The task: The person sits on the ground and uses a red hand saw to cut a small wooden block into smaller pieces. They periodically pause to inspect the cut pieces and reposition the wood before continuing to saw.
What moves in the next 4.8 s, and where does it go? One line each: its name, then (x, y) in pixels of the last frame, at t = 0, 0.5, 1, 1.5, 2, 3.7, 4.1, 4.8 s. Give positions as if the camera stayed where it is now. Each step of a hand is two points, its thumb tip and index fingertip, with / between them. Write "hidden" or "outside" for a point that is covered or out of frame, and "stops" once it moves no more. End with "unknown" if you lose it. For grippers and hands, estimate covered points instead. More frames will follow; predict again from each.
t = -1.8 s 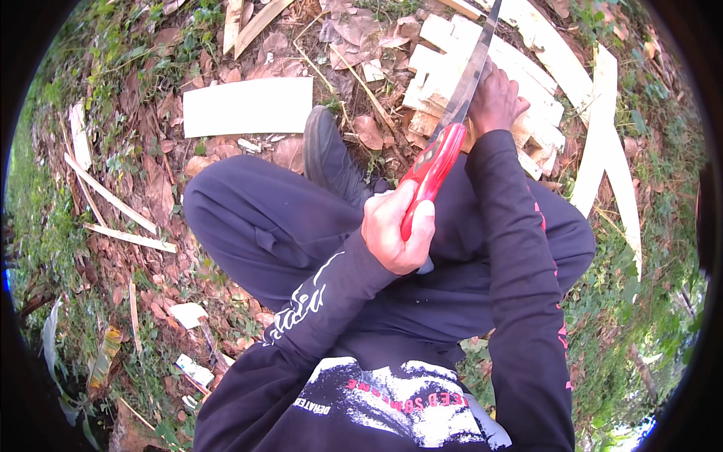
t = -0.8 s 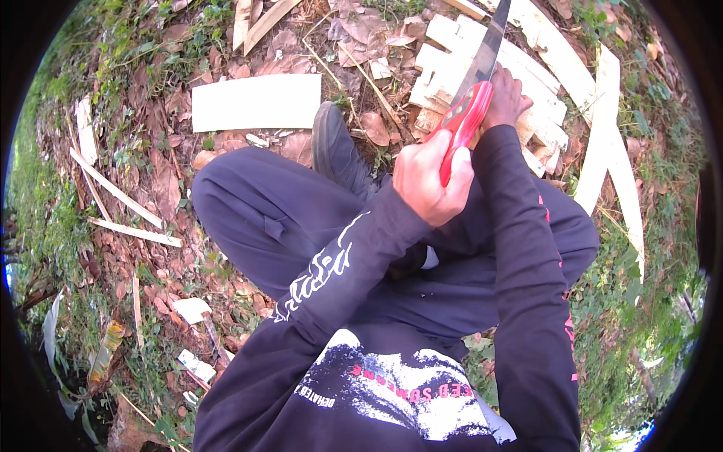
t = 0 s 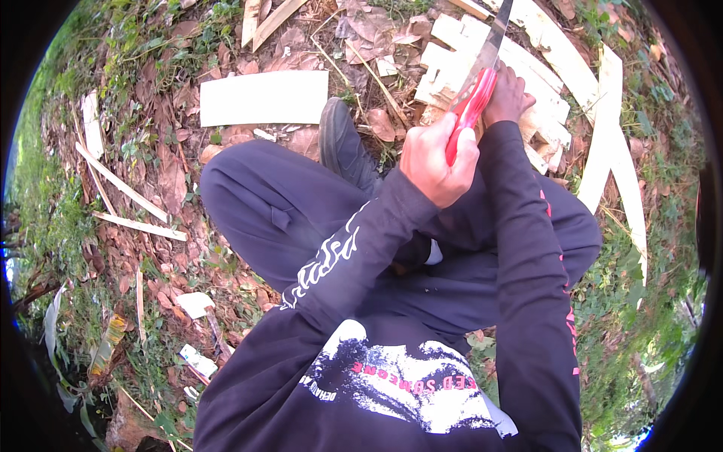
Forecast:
hand saw with red handle: (482, 70) (468, 104) (447, 131) (472, 98) (493, 63) (473, 99) (474, 47) (437, 57)
left hand: (467, 132)/(463, 134) (437, 173)/(434, 181) (417, 193)/(420, 192) (444, 165)/(439, 171) (470, 123)/(466, 133) (433, 176)/(430, 183) (429, 108)/(433, 124) (407, 130)/(406, 134)

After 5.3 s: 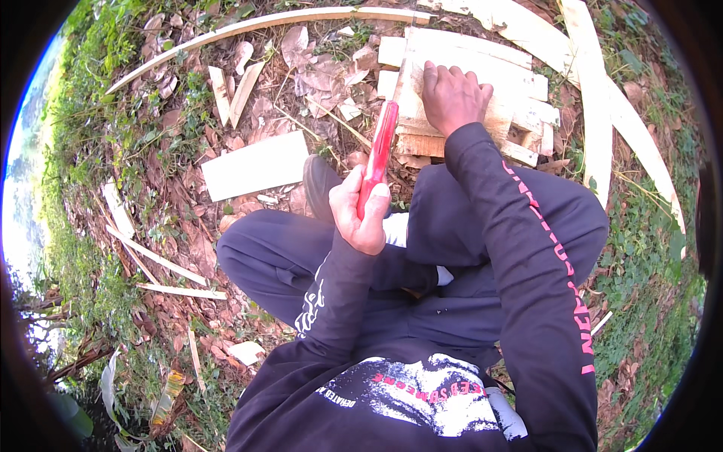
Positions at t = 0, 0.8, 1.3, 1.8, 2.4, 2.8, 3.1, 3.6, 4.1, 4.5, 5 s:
hand saw with red handle: (392, 103) (395, 104) (399, 104) (408, 103) (409, 128) (402, 134) (399, 119) (396, 139) (397, 119) (400, 118) (402, 104)
left hand: (381, 187)/(385, 185) (384, 189)/(387, 186) (387, 190)/(391, 187) (397, 185)/(396, 186) (404, 207)/(401, 206) (400, 216)/(396, 212) (390, 200)/(390, 198) (387, 215)/(386, 216) (387, 195)/(384, 197) (392, 193)/(389, 199) (412, 184)/(407, 184)
right hand: (430, 68)/(439, 80) (430, 68)/(439, 81) (431, 69)/(440, 80) (433, 71)/(439, 77) (438, 73)/(443, 70) (442, 73)/(445, 65) (439, 67)/(444, 64) (439, 66)/(446, 63) (442, 70)/(447, 58) (442, 66)/(450, 65) (441, 68)/(449, 68)

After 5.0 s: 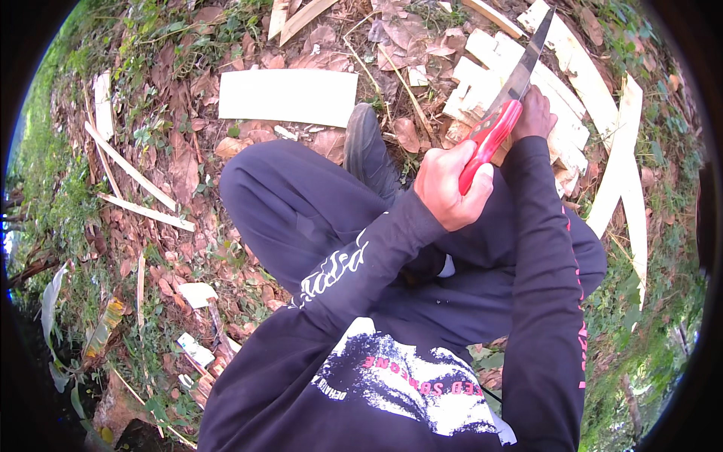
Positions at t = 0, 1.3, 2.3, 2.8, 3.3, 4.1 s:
hand saw with red handle: (506, 99) (500, 90) (522, 93) (523, 94) (524, 95) (526, 86)
left hand: (484, 173)/(477, 171) (466, 158)/(463, 162) (488, 162)/(483, 163) (490, 164)/(479, 164) (487, 163)/(475, 166) (478, 144)/(470, 148)
right hand: (519, 82)/(520, 85) (526, 78)/(522, 87) (524, 82)/(516, 103) (521, 87)/(524, 92) (523, 79)/(514, 101) (521, 77)/(509, 100)

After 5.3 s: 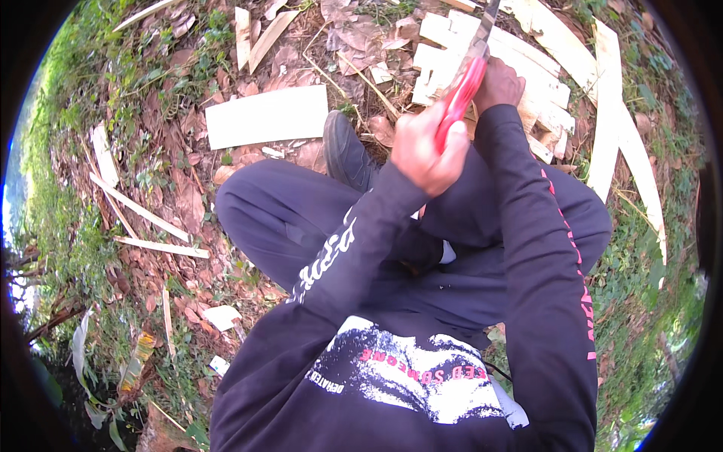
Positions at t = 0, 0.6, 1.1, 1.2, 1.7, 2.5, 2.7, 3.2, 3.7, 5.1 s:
hand saw with red handle: (476, 59) (434, 128) (449, 102) (464, 98) (438, 117) (426, 100) (433, 101) (442, 62) (428, 86) (423, 120)
small wooden block: hidden hidden (472, 57) (471, 60) (461, 80) (445, 55) (446, 56) (446, 53) (438, 52) (444, 48)
left hand: (454, 138)/(448, 144) (415, 192)/(419, 188) (416, 185)/(413, 194) (435, 183)/(428, 192) (422, 199)/(416, 205) (405, 181)/(405, 191) (414, 182)/(413, 194) (415, 135)/(418, 155) (412, 166)/(415, 181) (403, 192)/(409, 204)
right hand: (479, 48)/(481, 71) (486, 46)/(489, 70) (481, 44)/(483, 73) (478, 46)/(479, 72) (468, 87)/(490, 67) (468, 44)/(473, 60) (469, 41)/(473, 63) (467, 42)/(467, 68) (454, 41)/(459, 60) (457, 48)/(470, 54)

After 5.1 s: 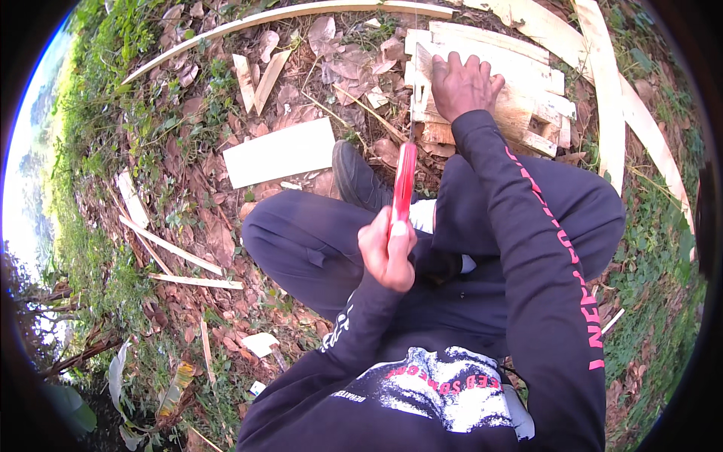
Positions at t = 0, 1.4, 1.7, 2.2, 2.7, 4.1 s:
hand saw with red handle: (409, 141) (390, 67) (395, 98) (392, 60) (401, 28) (329, 78)
small wooden block: (426, 62) hidden hidden hidden hidden (450, 89)
left hand: (400, 213)/(410, 223) (406, 135)/(411, 155) (391, 166)/(401, 188) (403, 131)/(408, 152) (396, 85)/(408, 97) (391, 141)/(366, 138)
right hand: (437, 60)/(453, 62) (442, 59)/(455, 61) (443, 57)/(458, 61) (436, 57)/(450, 61) (440, 59)/(454, 61) (568, 100)/(566, 101)

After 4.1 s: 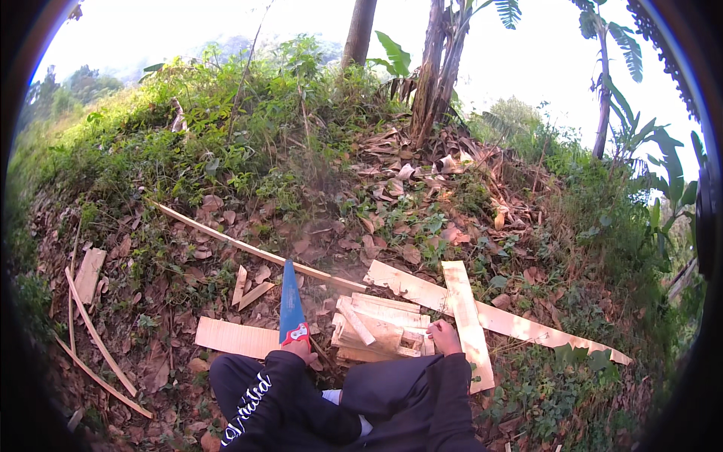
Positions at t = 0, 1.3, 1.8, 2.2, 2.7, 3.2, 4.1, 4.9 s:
hand saw with red handle: (291, 310) (292, 311) (290, 310) (289, 312) (288, 315) (285, 313) (288, 307) (337, 310)
small wooden block: (356, 322) (356, 322) (356, 322) (356, 322) (356, 322) (356, 322) (354, 307) (345, 312)
left hand: (317, 356)/(300, 353) (316, 357)/(299, 352) (311, 358)/(296, 350) (309, 357)/(294, 349) (307, 356)/(293, 349) (307, 356)/(292, 348) (278, 332)/(282, 342) (331, 336)/(335, 348)
right hand: (428, 327)/(428, 329) (418, 338)/(421, 339) (413, 339)/(417, 339) (412, 339)/(415, 340) (410, 339)/(414, 339) (409, 338)/(411, 338) (360, 303)/(368, 308) (356, 307)/(361, 324)

